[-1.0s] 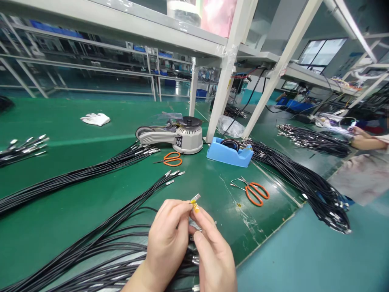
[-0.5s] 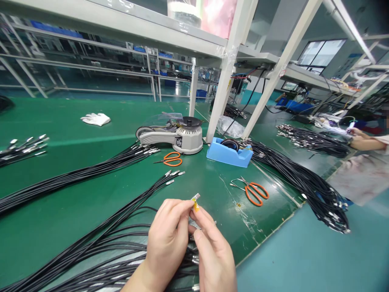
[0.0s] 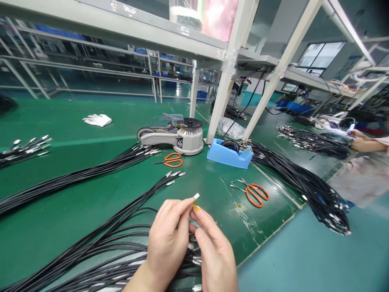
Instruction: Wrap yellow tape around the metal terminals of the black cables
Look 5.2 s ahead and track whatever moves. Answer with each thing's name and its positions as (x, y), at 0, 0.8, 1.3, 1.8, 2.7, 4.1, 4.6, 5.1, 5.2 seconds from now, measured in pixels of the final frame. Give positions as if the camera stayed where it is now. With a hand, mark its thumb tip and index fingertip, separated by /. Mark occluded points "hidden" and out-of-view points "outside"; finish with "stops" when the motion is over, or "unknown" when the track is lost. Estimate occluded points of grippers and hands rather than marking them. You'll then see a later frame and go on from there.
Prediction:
black cable with yellow-taped metal terminal: (194, 199) (198, 201) (197, 205) (196, 205) (198, 207) (205, 218) (217, 225) (211, 228) (212, 227)
left hand: (188, 210)/(195, 202) (192, 210)/(197, 205) (194, 209)/(195, 215) (196, 207)/(194, 221) (199, 209)/(194, 223) (205, 219)/(200, 234) (218, 228)/(216, 243) (189, 238)/(191, 243) (193, 237)/(194, 245)
right hand: (198, 228)/(194, 211) (200, 208)/(197, 216) (202, 214)/(198, 218) (202, 213)/(199, 219) (203, 214)/(200, 222) (213, 218)/(212, 216) (219, 226)/(219, 231) (222, 223)/(222, 227) (222, 223)/(222, 228)

